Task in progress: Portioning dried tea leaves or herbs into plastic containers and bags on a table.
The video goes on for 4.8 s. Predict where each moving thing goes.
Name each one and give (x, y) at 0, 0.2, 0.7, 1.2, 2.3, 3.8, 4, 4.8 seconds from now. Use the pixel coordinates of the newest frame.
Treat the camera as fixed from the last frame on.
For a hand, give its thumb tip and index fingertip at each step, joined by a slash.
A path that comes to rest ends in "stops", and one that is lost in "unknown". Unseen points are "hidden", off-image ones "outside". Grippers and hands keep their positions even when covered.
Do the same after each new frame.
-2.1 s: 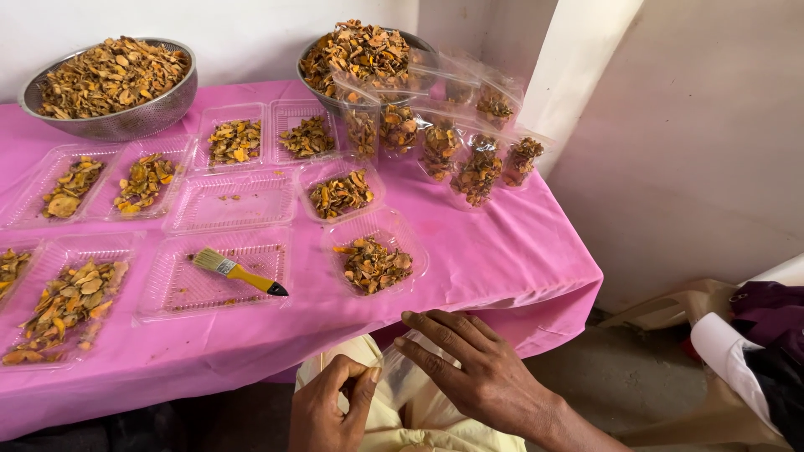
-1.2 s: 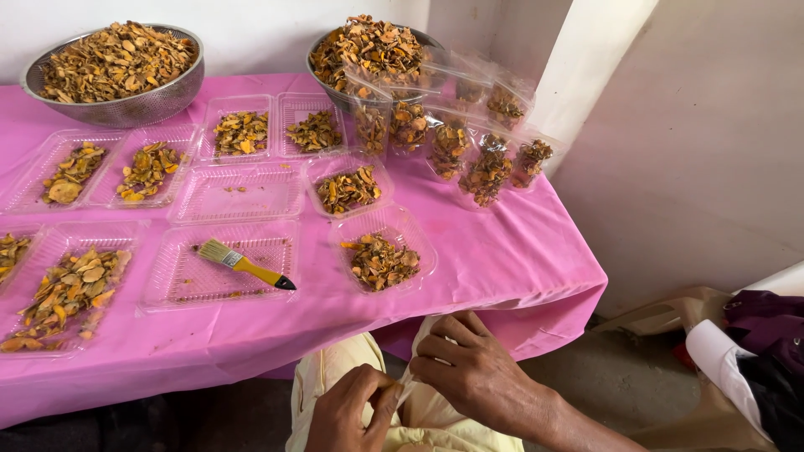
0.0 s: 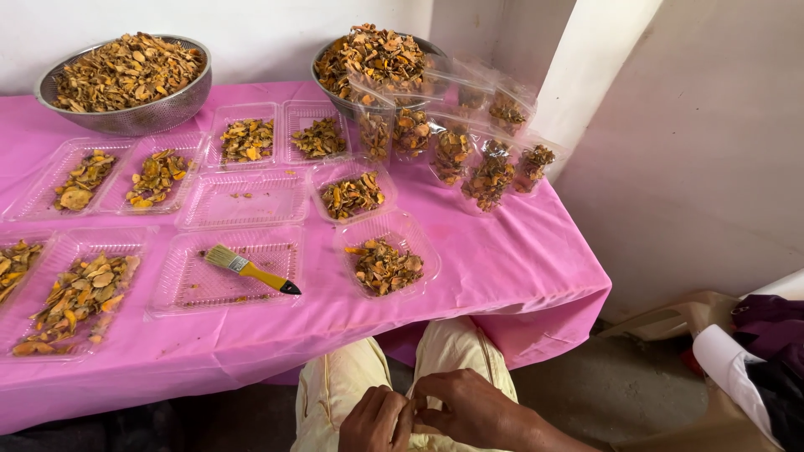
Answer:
small clear plastic zip bag: (412, 404) (404, 380) (422, 394) (418, 419) (410, 393) (336, 314) (326, 262) (325, 264)
portion of dried yellow-brown herb slices: (386, 267) (386, 267) (386, 267) (386, 267) (386, 267) (386, 267) (386, 267) (391, 227)
left hand: (407, 397)/(400, 415) (419, 425)/(409, 392) (424, 444)/(417, 377) (418, 432)/(426, 368) (436, 428)/(432, 356) (376, 311)/(354, 292) (360, 261)/(339, 251) (357, 271)/(336, 245)
right hand: (414, 418)/(421, 409) (426, 425)/(429, 422) (433, 411)/(438, 407) (431, 432)/(434, 424) (406, 425)/(420, 415) (428, 293)/(409, 268) (399, 269)/(372, 242) (382, 234)/(375, 225)

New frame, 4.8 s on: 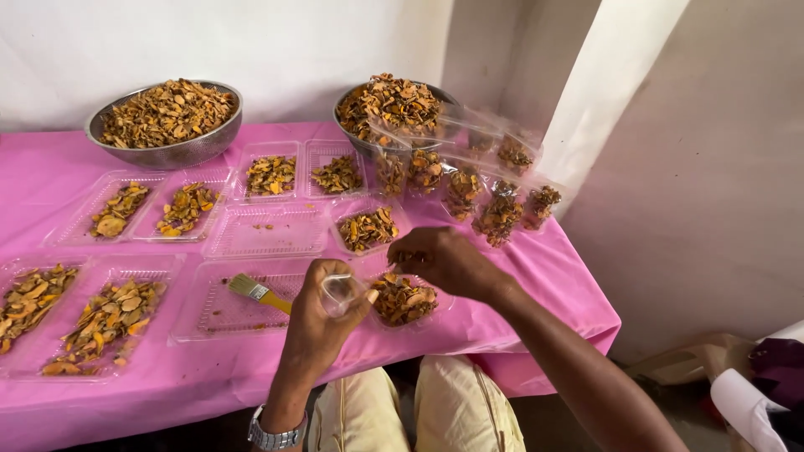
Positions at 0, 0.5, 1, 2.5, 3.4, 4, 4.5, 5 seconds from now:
small clear plastic zip bag: (340, 295) (356, 295) (354, 293) (346, 294) (363, 295) (331, 294) (335, 296) (350, 296)
portion of dried yellow-brown herb slices: (404, 261) (365, 276) (356, 292) (387, 238) (369, 282) (403, 301) (399, 293) (375, 245)
left hand: (371, 303)/(352, 277) (388, 302)/(366, 277) (390, 297)/(365, 274) (379, 299)/(358, 283) (396, 307)/(370, 285) (370, 296)/(347, 275) (367, 299)/(345, 279) (387, 301)/(363, 283)
right hand: (396, 268)/(389, 259) (371, 289)/(349, 278) (370, 273)/(342, 253) (379, 247)/(372, 234) (370, 279)/(374, 291) (395, 279)/(383, 256) (397, 291)/(389, 284) (372, 243)/(360, 227)

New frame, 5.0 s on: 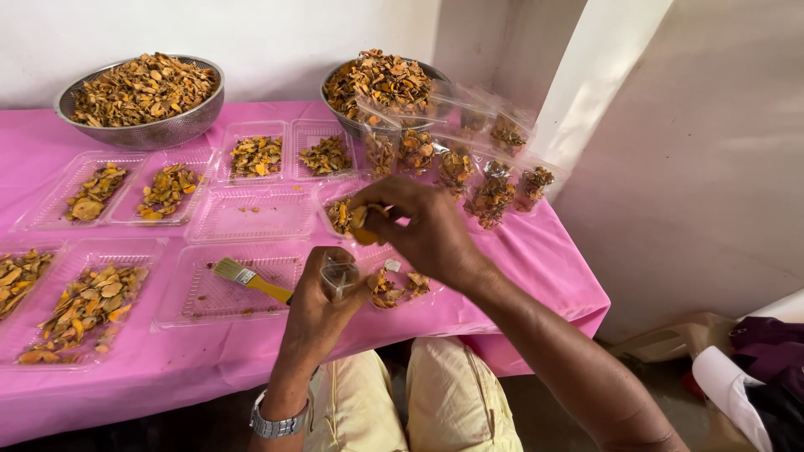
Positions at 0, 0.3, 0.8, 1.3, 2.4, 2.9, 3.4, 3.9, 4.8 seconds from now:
small clear plastic zip bag: (340, 277) (337, 275) (346, 272) (383, 220) (304, 263) (309, 265) (354, 274) (358, 273) (320, 284)
portion of dried yellow-brown herb slices: (366, 223) (345, 262) (353, 270) (386, 221) (371, 296) (383, 277) (369, 249) (360, 270) (322, 282)
left hand: (378, 282)/(354, 264) (369, 282)/(349, 267) (378, 282)/(355, 265) (415, 236)/(398, 214) (339, 257)/(318, 234) (342, 265)/(322, 244) (385, 286)/(362, 266) (393, 288)/(367, 264) (350, 292)/(330, 264)
right hand: (363, 222)/(350, 205) (345, 263)/(336, 251) (346, 253)/(340, 241) (422, 205)/(417, 197) (377, 307)/(365, 291) (377, 281)/(370, 274) (374, 259)/(362, 247) (368, 255)/(350, 244) (418, 285)/(411, 275)

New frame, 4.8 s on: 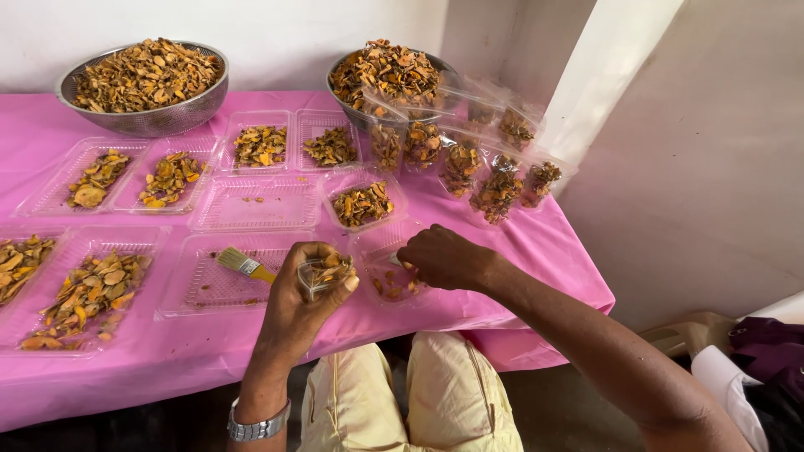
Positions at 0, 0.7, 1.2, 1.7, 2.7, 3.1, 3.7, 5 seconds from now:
small clear plastic zip bag: (324, 276) (352, 276) (344, 278) (349, 284) (279, 295) (313, 303) (315, 302) (339, 316)
portion of dried yellow-brown herb slices: (327, 274) (353, 272) (346, 274) (351, 280) (279, 291) (313, 298) (316, 297) hidden
left hand: (354, 285)/(334, 256) (384, 284)/(364, 267) (371, 288)/(352, 263) (376, 290)/(358, 268) (313, 306)/(291, 278) (348, 310)/(326, 284) (356, 309)/(332, 280) (379, 326)/(372, 290)
right hand: (421, 279)/(414, 269) (355, 253)/(345, 250) (433, 261)/(440, 259) (391, 237)/(387, 238) (362, 300)/(358, 294) (324, 269)/(330, 264) (332, 337)/(321, 300) (341, 330)/(343, 333)

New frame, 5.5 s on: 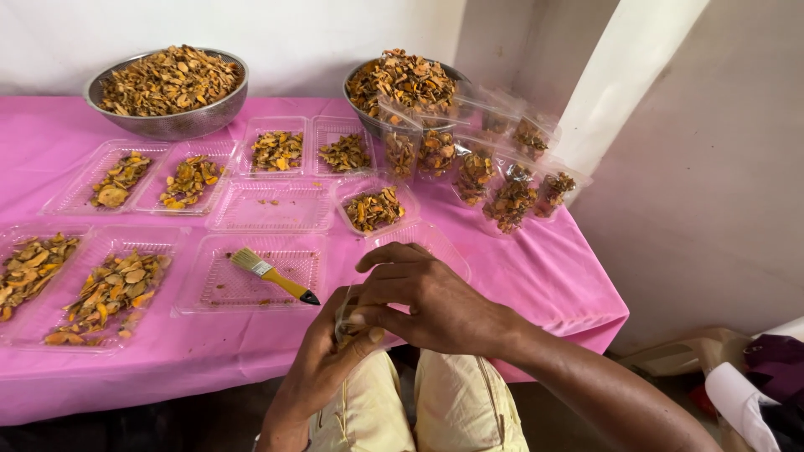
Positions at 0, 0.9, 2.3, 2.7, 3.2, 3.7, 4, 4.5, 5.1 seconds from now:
portion of dried yellow-brown herb slices: hidden (356, 337) (347, 319) (350, 318) (352, 321) (351, 317) (351, 324) stops
left hand: (381, 328)/(380, 305) (359, 313)/(381, 296) (346, 307)/(366, 302) (352, 310)/(368, 306) (358, 321)/(370, 299) (357, 321)/(373, 311) (354, 324)/(373, 314) (361, 330)/(376, 315) (364, 332)/(376, 315)
right hand: (356, 321)/(352, 313) (377, 327)/(357, 300) (393, 299)/(389, 299) (374, 266)/(369, 257) (356, 291)/(355, 292) (407, 302)/(398, 290) (401, 298)/(404, 300) (388, 282)/(387, 276) (384, 272)/(380, 276)

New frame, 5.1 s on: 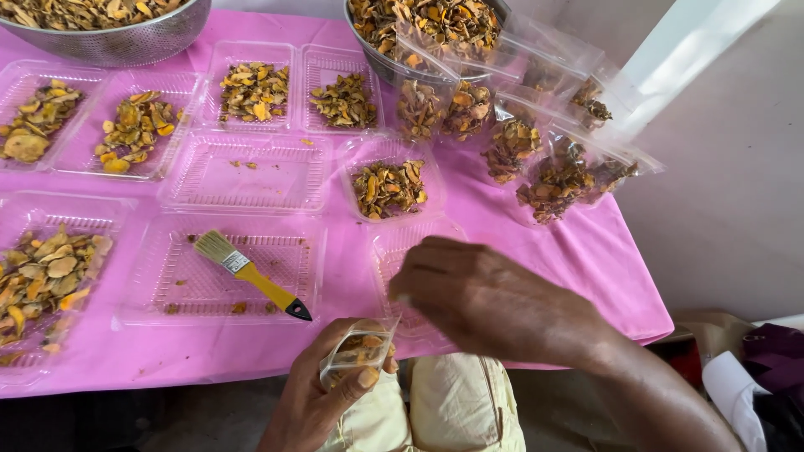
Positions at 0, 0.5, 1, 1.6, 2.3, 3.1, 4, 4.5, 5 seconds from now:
small clear plastic zip bag: (357, 355) (361, 359) (362, 360) (359, 362) (355, 384) (355, 371) (355, 406) (353, 367) outside
portion of dried yellow-brown herb slices: (358, 355) (361, 360) (362, 360) (360, 361) (354, 386) (356, 368) (355, 409) (354, 365) (370, 445)
left hand: (373, 370)/(385, 333) (373, 372)/(387, 341) (375, 375)/(387, 339) (372, 378)/(387, 343) (360, 405)/(374, 359) (365, 380)/(382, 345) (339, 422)/(372, 389) (372, 383)/(380, 343) outside/(399, 380)
right hand: (404, 300)/(398, 303) (466, 277)/(472, 293) (409, 307)/(414, 301) (441, 318)/(435, 297) (441, 314)/(451, 315) (376, 310)/(384, 312) (411, 333)/(421, 326) (382, 320)/(393, 317) outside/(391, 451)

